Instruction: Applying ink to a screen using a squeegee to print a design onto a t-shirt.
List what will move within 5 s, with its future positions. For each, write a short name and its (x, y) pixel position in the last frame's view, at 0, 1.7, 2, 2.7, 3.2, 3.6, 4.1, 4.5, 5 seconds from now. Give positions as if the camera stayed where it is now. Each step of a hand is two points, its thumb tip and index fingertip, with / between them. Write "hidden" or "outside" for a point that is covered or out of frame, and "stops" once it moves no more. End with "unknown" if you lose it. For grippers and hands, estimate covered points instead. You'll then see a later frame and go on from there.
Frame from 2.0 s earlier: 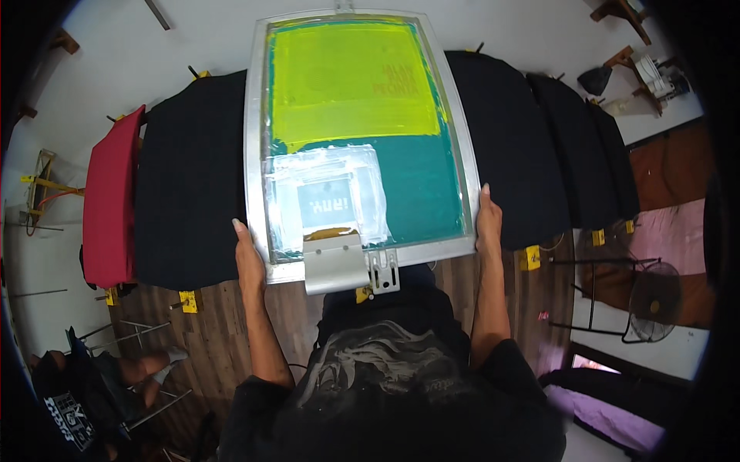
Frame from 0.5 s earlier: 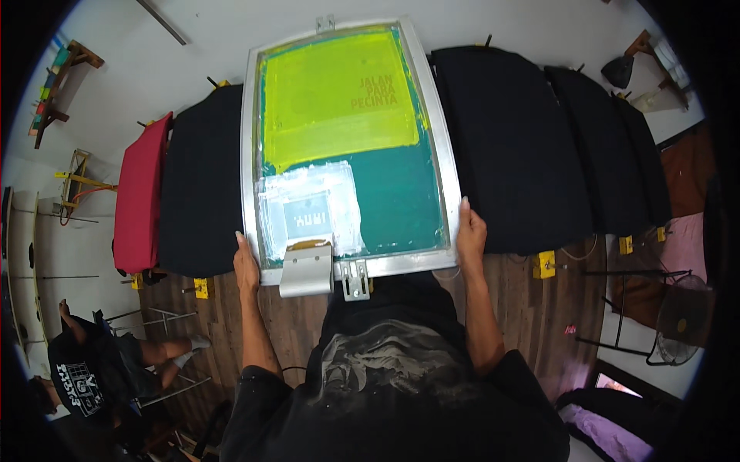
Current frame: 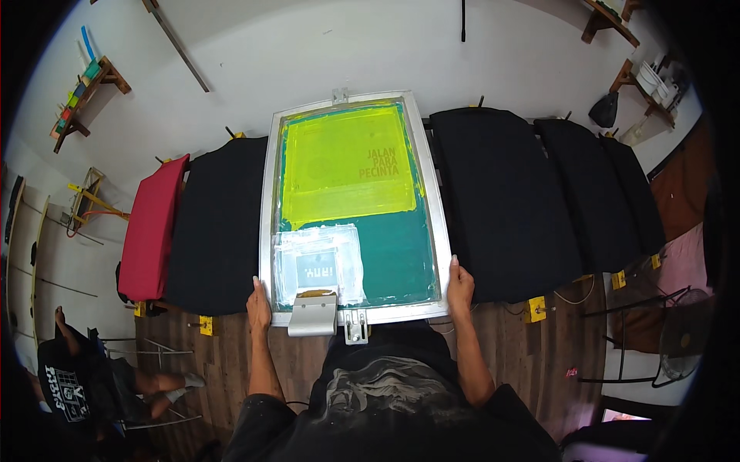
metal-handled squeegee: (313, 314) (309, 303) (311, 301) (292, 266) (301, 276) (289, 269) (312, 271) (301, 273) (295, 241)
right hand: (455, 258)/(445, 272) (342, 325)/(330, 294) (342, 320)/(332, 292) (338, 274)/(333, 264) (313, 290)/(321, 272) (332, 295)/(313, 265) (344, 300)/(338, 274) (345, 304)/(328, 274) (335, 253)/(328, 244)

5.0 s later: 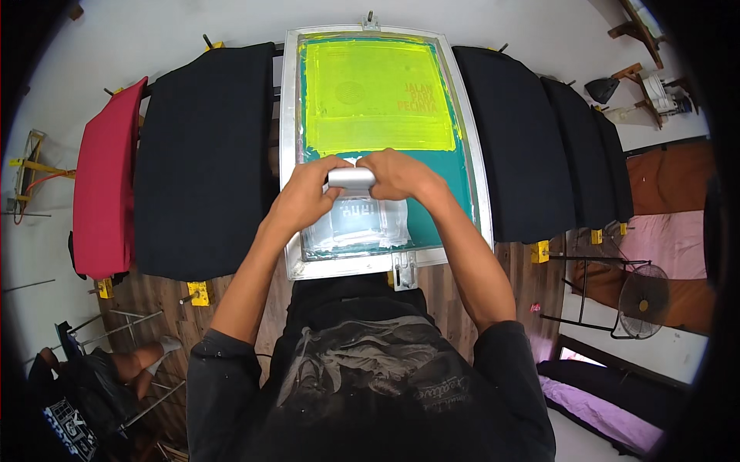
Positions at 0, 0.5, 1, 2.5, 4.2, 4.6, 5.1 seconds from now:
metal-handled squeegee: (350, 179) (355, 170) (364, 198) (359, 216) (360, 249) (347, 204) (355, 181)
left hand: (339, 190)/(347, 170) (343, 179)/(351, 160) (342, 201)/(355, 195) (344, 225)/(353, 216) (336, 262)/(352, 235) (330, 216)/(338, 201) (333, 189)/(344, 176)
right hand: (379, 190)/(366, 178) (383, 179)/(370, 169) (382, 204)/(375, 193) (382, 222)/(370, 213) (381, 262)/(368, 240) (374, 212)/(364, 201) (376, 189)/(364, 176)

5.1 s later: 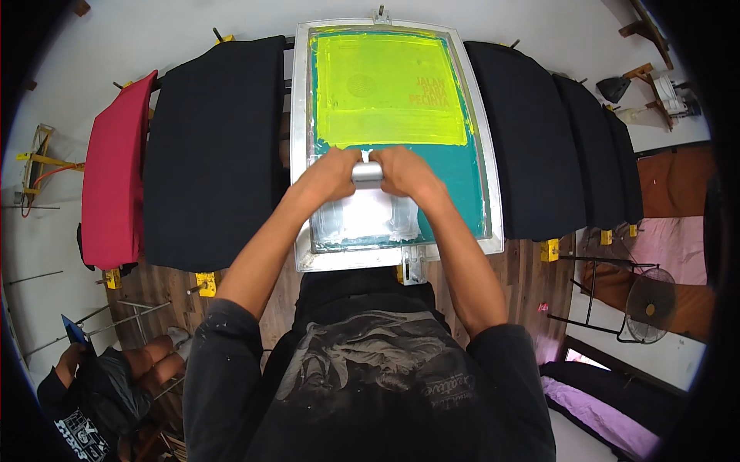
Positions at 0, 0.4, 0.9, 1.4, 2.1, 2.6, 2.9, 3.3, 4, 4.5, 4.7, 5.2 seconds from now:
metal-handled squeegee: (367, 173) (374, 240) (366, 185) (371, 246) (376, 233) (372, 237) (365, 208) (372, 246) (378, 247) (375, 206) (380, 248) (373, 236)
left hand: (345, 182)/(356, 168) (352, 254)/(366, 225) (348, 191)/(361, 175) (349, 262)/(366, 231) (353, 254)/(373, 219) (348, 259)/(364, 229) (342, 217)/(361, 191) (349, 257)/(367, 231) (353, 252)/(372, 228) (355, 210)/(369, 195) (358, 249)/(374, 230) (349, 246)/(365, 220)
right hand: (387, 182)/(376, 169) (396, 250)/(381, 224) (386, 187)/(375, 174) (394, 257)/(380, 233) (394, 243)/(387, 224) (387, 243)/(378, 225) (388, 218)/(375, 194) (393, 252)/(379, 233) (396, 250)/(384, 227) (393, 211)/(381, 194) (398, 253)/(385, 231) (391, 245)/(380, 222)

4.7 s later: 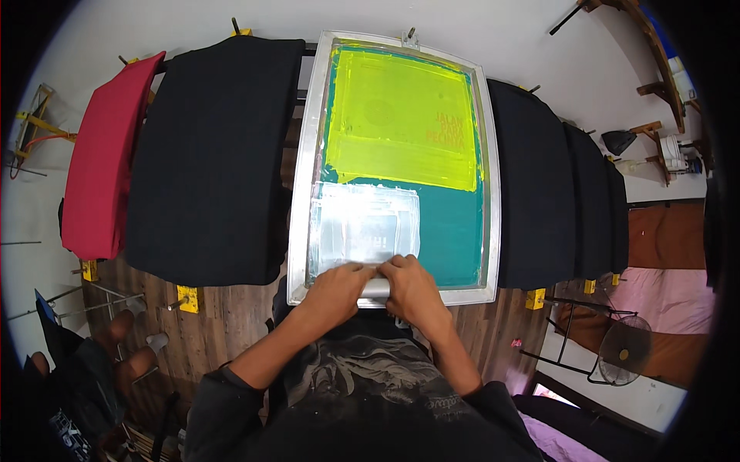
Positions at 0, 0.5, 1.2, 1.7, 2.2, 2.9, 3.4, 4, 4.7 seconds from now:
metal-handled squeegee: (375, 286) (369, 273) (372, 258) (375, 226) (373, 270) (368, 286) (357, 232) (388, 214) (382, 247)
left hand: (352, 286)/(371, 268) (343, 280)/(363, 256) (348, 264)/(364, 244) (350, 232)/(368, 215) (344, 277)/(367, 253) (344, 294)/(365, 267) (332, 243)/(352, 222) (366, 221)/(375, 213) (357, 253)/(369, 242)
right hand: (392, 293)/(382, 269) (386, 284)/(379, 260) (391, 268)/(382, 245) (395, 237)/(385, 217) (392, 281)/(378, 255) (387, 292)/(379, 269) (374, 241)/(366, 222) (406, 224)/(396, 209) (401, 256)/(387, 238)

